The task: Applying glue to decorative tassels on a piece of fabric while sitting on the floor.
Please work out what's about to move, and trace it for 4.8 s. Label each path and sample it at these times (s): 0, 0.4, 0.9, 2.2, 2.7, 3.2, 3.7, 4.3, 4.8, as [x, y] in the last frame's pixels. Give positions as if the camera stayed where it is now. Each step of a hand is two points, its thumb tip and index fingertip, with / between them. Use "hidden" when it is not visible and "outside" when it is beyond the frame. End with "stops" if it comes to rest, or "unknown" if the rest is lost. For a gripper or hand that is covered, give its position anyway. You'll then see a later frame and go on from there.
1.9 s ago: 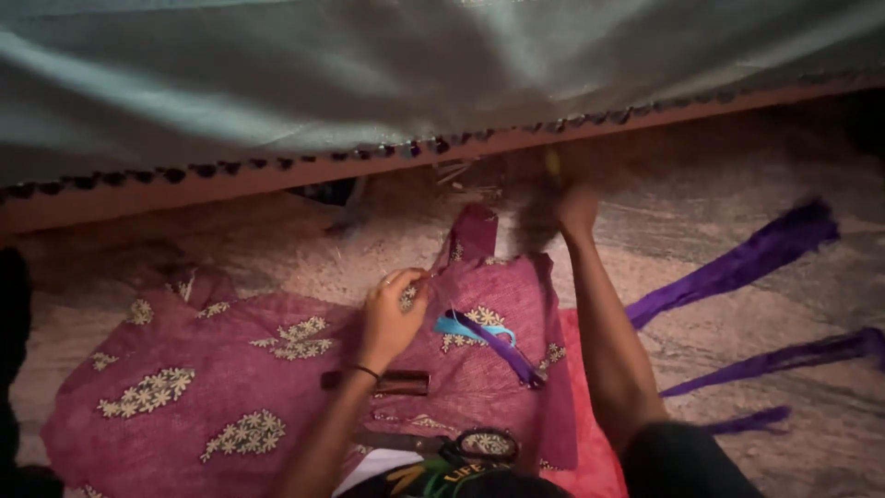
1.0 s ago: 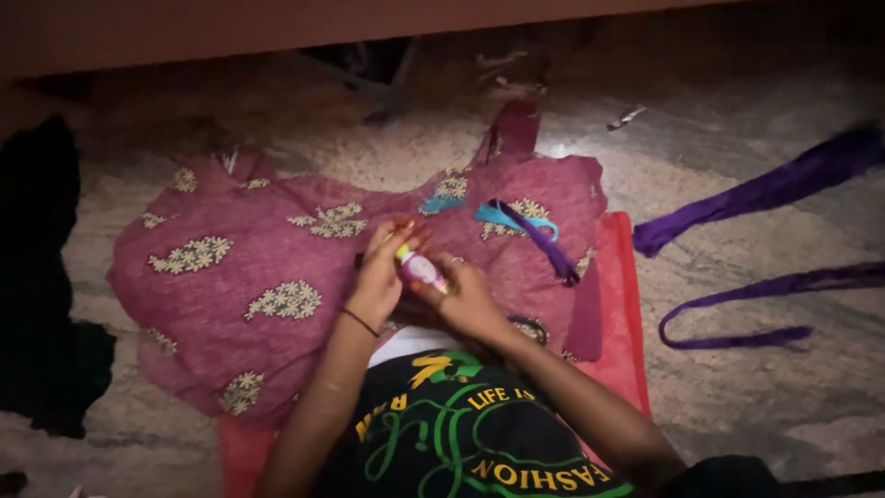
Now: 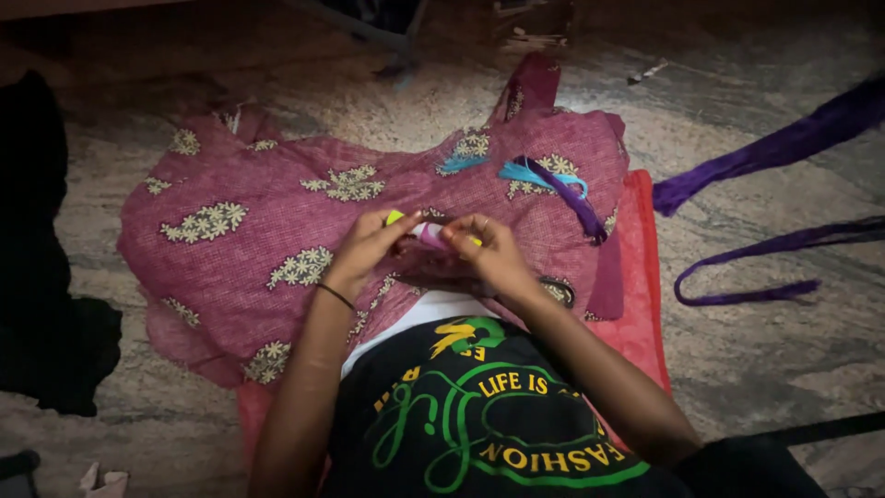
purple glue bottle with yellow base: [441, 237] [498, 221] [526, 171] [540, 160] [539, 161] [538, 160] [534, 159] [625, 151] [625, 188]
small yellow glue cap: [396, 219] [376, 232] hidden hidden hidden hidden hidden hidden hidden
left hand: [415, 219]/[415, 228] [393, 227]/[363, 214] [471, 195]/[474, 182] [395, 163]/[475, 153] [395, 163]/[475, 157] [393, 163]/[473, 158] [393, 163]/[474, 159] [377, 162]/[452, 156] [416, 185]/[441, 176]
right hand: [444, 243]/[448, 227] [493, 227]/[499, 206] [551, 164]/[548, 162] [574, 148]/[543, 159] [572, 148]/[543, 157] [573, 146]/[542, 160] [569, 145]/[542, 165] [655, 151]/[642, 148] [635, 190]/[637, 173]

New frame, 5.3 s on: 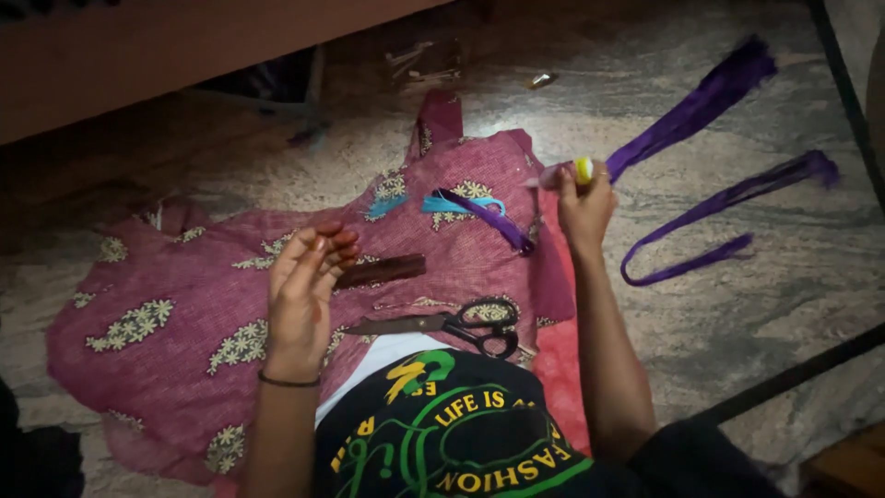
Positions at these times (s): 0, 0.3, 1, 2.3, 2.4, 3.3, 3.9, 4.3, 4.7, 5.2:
purple glue bottle with yellow base: [567, 174] [577, 156] [527, 134] outside outside outside outside outside outside outside
left hand: [320, 242]/[335, 229] [328, 238]/[345, 226] [72, 67]/[104, 31] outside outside outside outside outside outside outside
right hand: [568, 167]/[573, 164] [586, 155]/[589, 155] [551, 128]/[531, 122] outside outside outside outside outside outside outside

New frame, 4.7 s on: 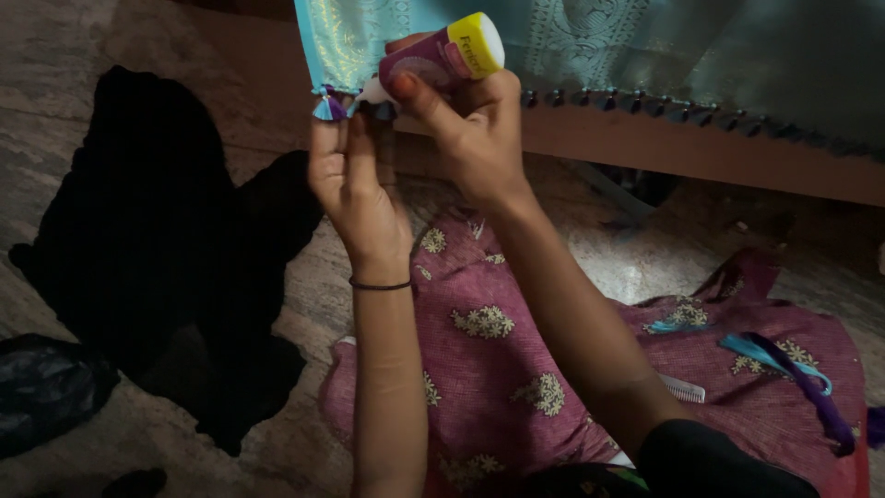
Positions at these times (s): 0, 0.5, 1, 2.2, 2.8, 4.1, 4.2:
purple glue bottle with yellow base: [434, 61] [448, 58] [450, 65] [475, 70] [458, 83] [483, 92] [489, 95]
teal fabric with tassels: [592, 58] [590, 54] [585, 60] [602, 37] [594, 52] stops
left hand: [359, 119]/[355, 89] [347, 118]/[344, 89] [338, 119]/[337, 108] [385, 130]/[391, 114] [390, 130]/[390, 109] [401, 134]/[380, 102] [401, 133]/[385, 103]
right hand: [400, 85]/[398, 59] [411, 81]/[412, 56] [414, 84]/[412, 59] [448, 88]/[443, 74] [425, 99]/[424, 78] [445, 103]/[449, 87] [451, 103]/[455, 84]

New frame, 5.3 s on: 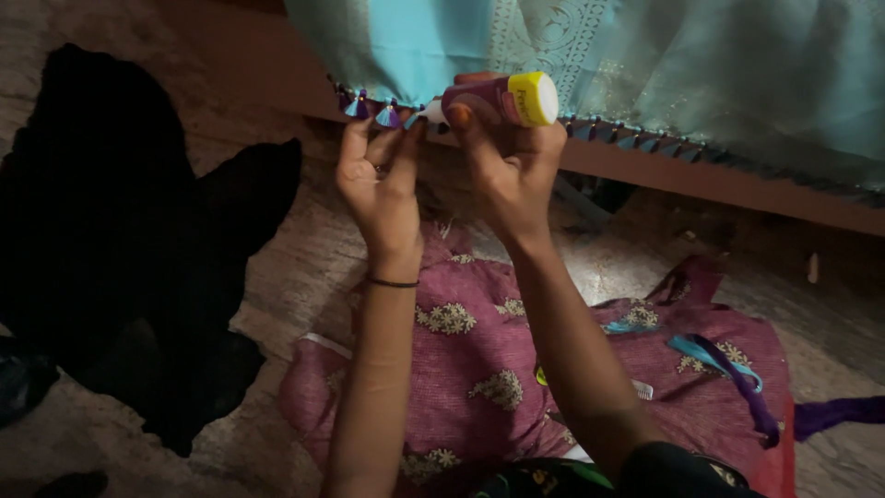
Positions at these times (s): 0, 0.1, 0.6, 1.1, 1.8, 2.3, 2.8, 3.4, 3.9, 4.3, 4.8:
purple glue bottle with yellow base: [494, 102] [493, 102] [526, 107] [522, 102] [553, 109] [569, 104] [547, 116] [564, 118] [556, 128] [627, 120] [618, 108]
teal fabric with tassels: [592, 72] [591, 74] [592, 69] [600, 69] [597, 59] [626, 46] [625, 59] [617, 60] [628, 63] [634, 57] [634, 55]
left hand: [417, 128]/[390, 98] [417, 127]/[392, 99] [435, 141]/[389, 93] [442, 123]/[376, 79] [438, 134]/[364, 88] [477, 129]/[476, 137] [476, 135]/[481, 139] [478, 135]/[476, 125] [487, 138]/[480, 129] [464, 137]/[495, 119] [474, 134]/[494, 110]
right hand: [457, 111]/[465, 85] [456, 111]/[468, 84] [488, 111]/[497, 83] [486, 104]/[495, 82] [518, 113]/[525, 89] [537, 104]/[536, 95] [510, 115]/[512, 101] [535, 117]/[541, 102] [528, 120]/[533, 104] [605, 119]/[609, 99] [603, 121]/[593, 81]

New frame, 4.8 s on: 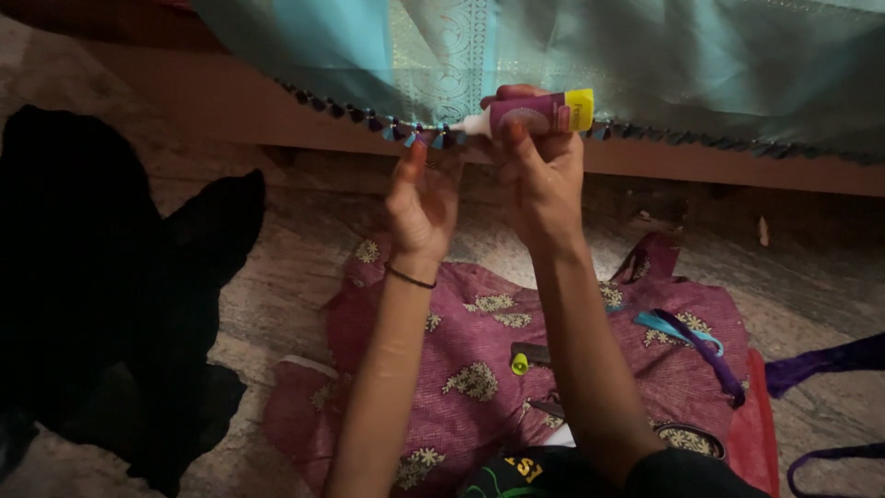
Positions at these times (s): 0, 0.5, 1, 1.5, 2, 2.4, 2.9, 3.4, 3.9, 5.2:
purple glue bottle with yellow base: [532, 115] [528, 108] [521, 124] [524, 120] [586, 105] [561, 111] [561, 116] [581, 110] [604, 118] [623, 115]
teal fabric with tassels: [546, 64] [540, 66] [543, 74] [546, 76] [544, 72] [552, 73] [558, 75] [550, 73] [564, 75] [569, 70]
left hand: [411, 152]/[428, 127] [396, 144]/[429, 124] [379, 149]/[422, 128] [386, 150]/[424, 123] [392, 146]/[431, 115] [389, 143]/[428, 119] [396, 151]/[432, 129] [397, 145]/[446, 91] [415, 151]/[453, 133] [458, 142]/[510, 123]
right hand: [519, 129]/[508, 93] [504, 118]/[500, 102] [486, 131]/[488, 112] [485, 125]/[486, 111] [562, 111]/[564, 88] [527, 117]/[529, 102] [528, 121]/[529, 106] [544, 111]/[540, 109] [567, 118]/[569, 106] [587, 112]/[583, 106]

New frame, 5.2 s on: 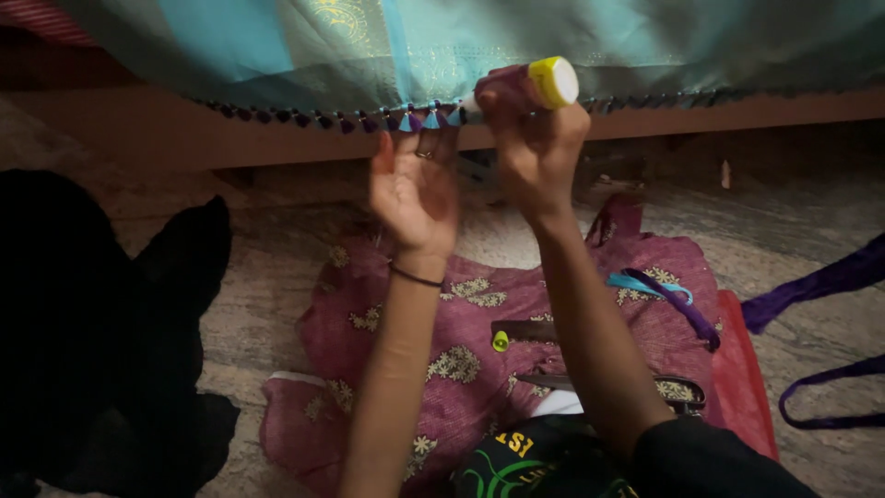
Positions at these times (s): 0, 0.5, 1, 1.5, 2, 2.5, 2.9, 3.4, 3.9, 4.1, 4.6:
purple glue bottle with yellow base: [523, 89] [519, 96] [538, 98] [562, 99] [563, 101] [568, 103] [600, 101] [652, 113] [639, 92] [641, 91] [648, 98]
teal fabric with tassels: [470, 53] [476, 58] [472, 61] [476, 60] [472, 59] [476, 60] [475, 59] [511, 43] [577, 58] [572, 71] [572, 80]
left hand: [378, 142]/[426, 115] [382, 139]/[430, 117] [377, 138]/[427, 111] [378, 139]/[421, 121] [376, 140]/[420, 118] [376, 136]/[418, 117] [377, 141]/[415, 122] [443, 120]/[462, 114] [470, 118]/[532, 94] [479, 120]/[540, 98] [474, 126]/[524, 107]
right hand: [487, 92]/[483, 87] [487, 100]/[483, 94] [502, 99]/[502, 97] [527, 99]/[530, 87] [526, 99]/[526, 94] [536, 98]/[539, 95] [565, 99]/[568, 94] [627, 109]/[629, 102] [602, 103]/[600, 92] [605, 101]/[607, 90] [611, 101]/[612, 92]

